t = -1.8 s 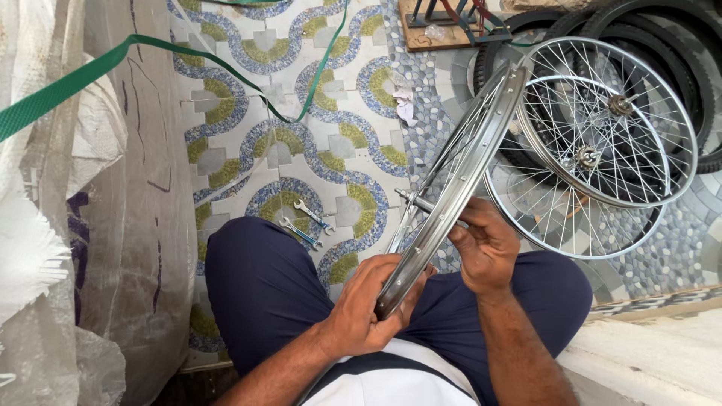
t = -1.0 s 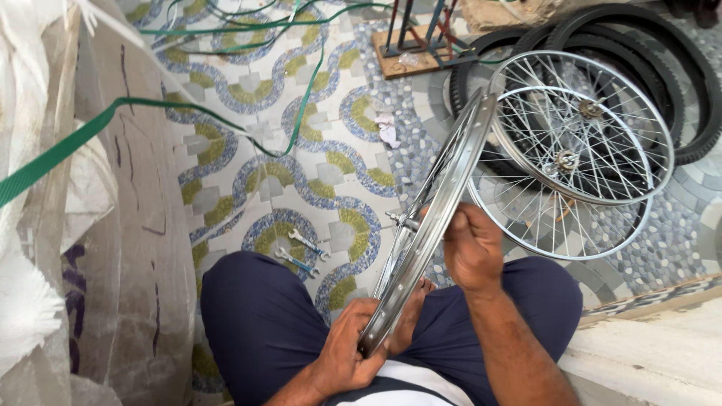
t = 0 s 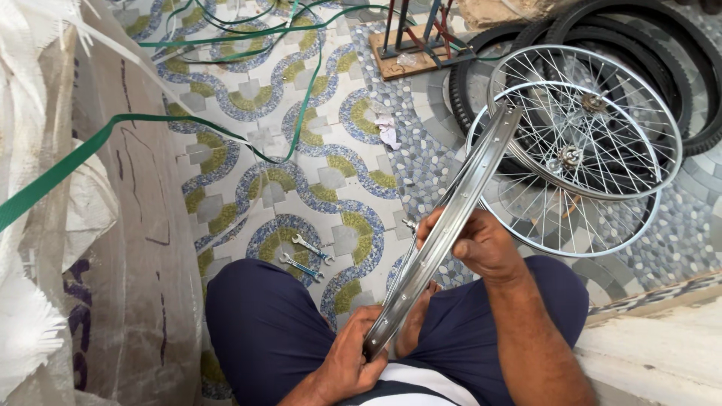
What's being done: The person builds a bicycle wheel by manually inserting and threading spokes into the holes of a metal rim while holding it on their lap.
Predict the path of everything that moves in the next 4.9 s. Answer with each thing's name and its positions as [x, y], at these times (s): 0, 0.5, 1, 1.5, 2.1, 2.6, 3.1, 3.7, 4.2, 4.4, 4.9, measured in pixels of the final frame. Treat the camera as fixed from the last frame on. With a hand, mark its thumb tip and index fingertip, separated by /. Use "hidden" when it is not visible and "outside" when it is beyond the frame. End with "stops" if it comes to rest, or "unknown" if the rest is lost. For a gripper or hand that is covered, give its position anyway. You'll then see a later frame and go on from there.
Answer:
silver spoked bicycle wheel: [441, 228] [445, 226] [449, 228] [452, 227] [448, 224] [454, 225] [458, 224] [461, 223] [473, 229] [471, 223] [444, 236]
small round metal spoke key: hidden [468, 237] hidden hidden hidden hidden hidden hidden [497, 171] [533, 139] [495, 147]
left hand: [381, 347]/[384, 324] [386, 345]/[385, 320] [388, 344]/[386, 324] [387, 346]/[386, 327] [389, 342]/[387, 323] [391, 344]/[387, 326] [392, 343]/[389, 327] [393, 340]/[394, 309] [445, 314]/[431, 262] [387, 339]/[379, 301] [396, 327]/[386, 297]
right hand: [448, 251]/[434, 219] [432, 234]/[442, 220] [451, 235]/[452, 223] [440, 234]/[446, 219] [469, 226]/[447, 208] [432, 226]/[470, 230] [464, 238]/[456, 222] [481, 213]/[469, 203] [479, 190]/[503, 172] [517, 166]/[538, 145] [483, 170]/[502, 155]

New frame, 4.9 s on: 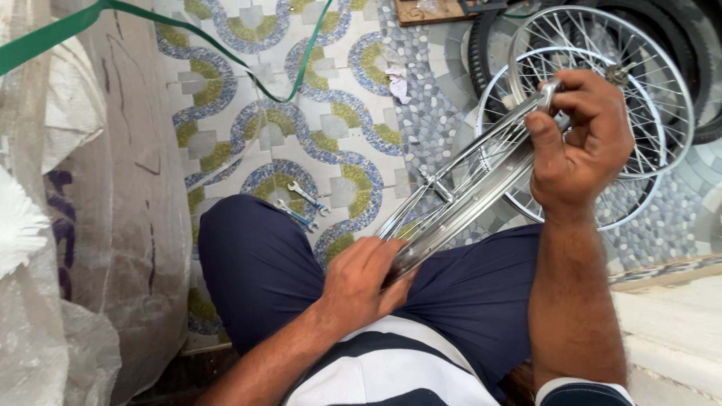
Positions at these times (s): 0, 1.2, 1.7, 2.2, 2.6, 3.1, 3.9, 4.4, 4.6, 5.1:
silver spoked bicycle wheel: [474, 186] [484, 163] [476, 171] [487, 168] [487, 162] [465, 159] stops
small round metal spoke key: [548, 95] [524, 139] [518, 155] [512, 171] [508, 183] [465, 205] hidden hidden hidden [472, 188]
left hand: [408, 275]/[402, 244] [408, 261]/[403, 232] [406, 272]/[401, 242] [437, 255]/[431, 232] [434, 268]/[423, 214] [425, 256]/[411, 211] [425, 268]/[413, 216] [432, 273]/[415, 219] [404, 289]/[388, 241] [432, 250]/[419, 190]
right hand: [532, 118]/[552, 106] [513, 154]/[494, 141] [476, 163]/[474, 147] [520, 158]/[511, 144] [512, 194]/[516, 183] [464, 221]/[473, 202] [462, 198]/[448, 171] [462, 204]/[469, 188] [487, 181]/[476, 170] [476, 200]/[482, 183]

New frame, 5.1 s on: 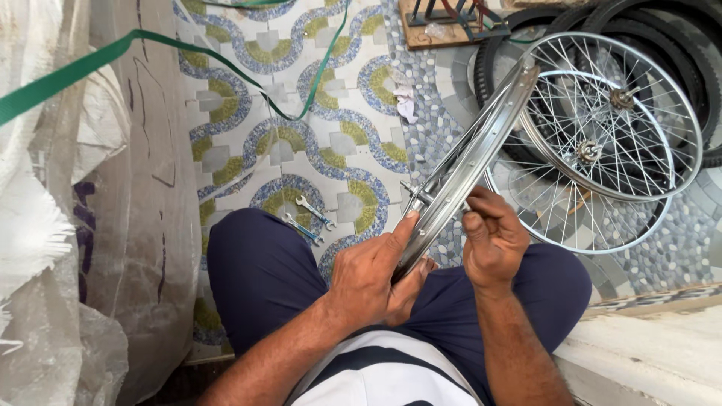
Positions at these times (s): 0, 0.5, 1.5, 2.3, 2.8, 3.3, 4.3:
small round metal spoke key: [466, 205] [471, 207] [480, 210] hidden hidden [460, 198] hidden
left hand: [427, 265]/[413, 207] [397, 284]/[392, 237] [424, 268]/[411, 229] [430, 265]/[419, 232] [436, 268]/[421, 219] [416, 262]/[402, 208] [431, 254]/[414, 197]
right hand: [470, 217]/[475, 201] [466, 230]/[468, 212] [488, 223]/[489, 208] [430, 208]/[450, 192] [477, 192]/[471, 183] [462, 212]/[465, 196] [459, 183]/[458, 171]

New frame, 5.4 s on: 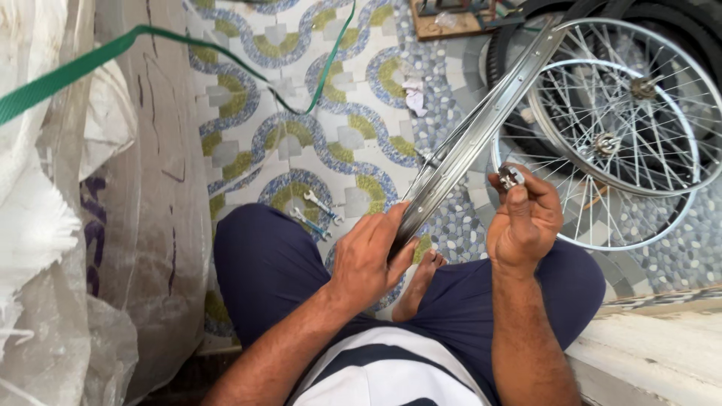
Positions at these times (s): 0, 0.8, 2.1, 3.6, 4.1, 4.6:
silver spoked bicycle wheel: [468, 147] [451, 173] [452, 183] [462, 186] [464, 200] [467, 191]
small round metal spoke key: [510, 178] [546, 167] [451, 193] [476, 205] hidden hidden
left hand: [412, 244]/[401, 205] [442, 153]/[397, 100] [410, 282]/[401, 231] [414, 282]/[424, 203] [406, 303]/[407, 250] [425, 284]/[411, 228]
right hand: [520, 191]/[524, 177] [551, 183]/[555, 170] [454, 210]/[456, 197] [483, 222]/[488, 209] [475, 213]/[482, 199] [475, 204]/[460, 181]

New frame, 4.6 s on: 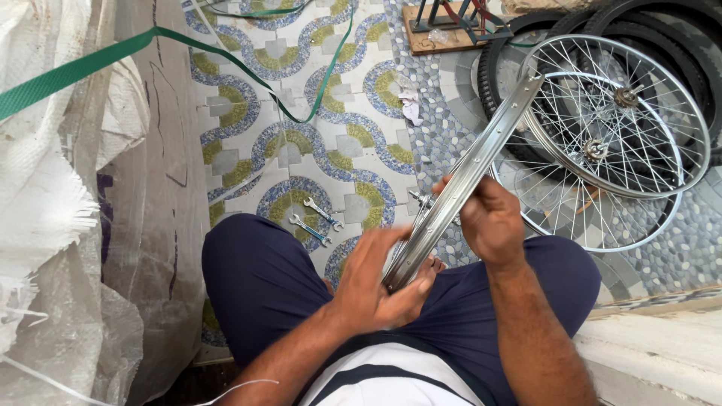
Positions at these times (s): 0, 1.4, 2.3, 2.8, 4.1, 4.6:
silver spoked bicycle wheel: [460, 189] [479, 188] [472, 192] [472, 189] [463, 183] [465, 181]
left hand: [422, 280]/[408, 225] [430, 285]/[433, 223] [434, 271]/[445, 192] [418, 277]/[434, 207] [417, 278]/[414, 202] [422, 277]/[417, 202]
right hand: [468, 203]/[453, 181] [427, 217]/[440, 197] [461, 223]/[459, 206] [454, 217]/[448, 209] [420, 221]/[446, 209] [448, 231]/[441, 201]

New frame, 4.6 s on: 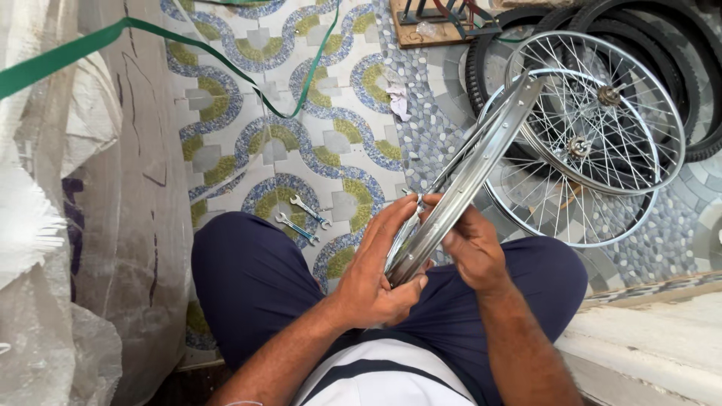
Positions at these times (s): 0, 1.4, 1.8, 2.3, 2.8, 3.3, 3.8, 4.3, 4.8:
silver spoked bicycle wheel: [460, 183] [455, 184] [443, 197] [437, 191] [424, 195] [416, 187] [441, 185] [455, 218] [426, 196]
left hand: [417, 282]/[412, 205] [418, 280]/[406, 198] [457, 217]/[460, 126] [433, 245]/[428, 163] [411, 231]/[416, 151] [410, 223]/[414, 146] [422, 222]/[432, 160] [411, 283]/[428, 210] [399, 258]/[396, 180]
right hand: [443, 233]/[435, 202] [441, 236]/[429, 211] [472, 215]/[464, 213] [475, 210]/[468, 212] [458, 255]/[459, 240] [429, 272]/[434, 244] [473, 303]/[480, 290] [491, 298]/[496, 300] [593, 275]/[587, 281]

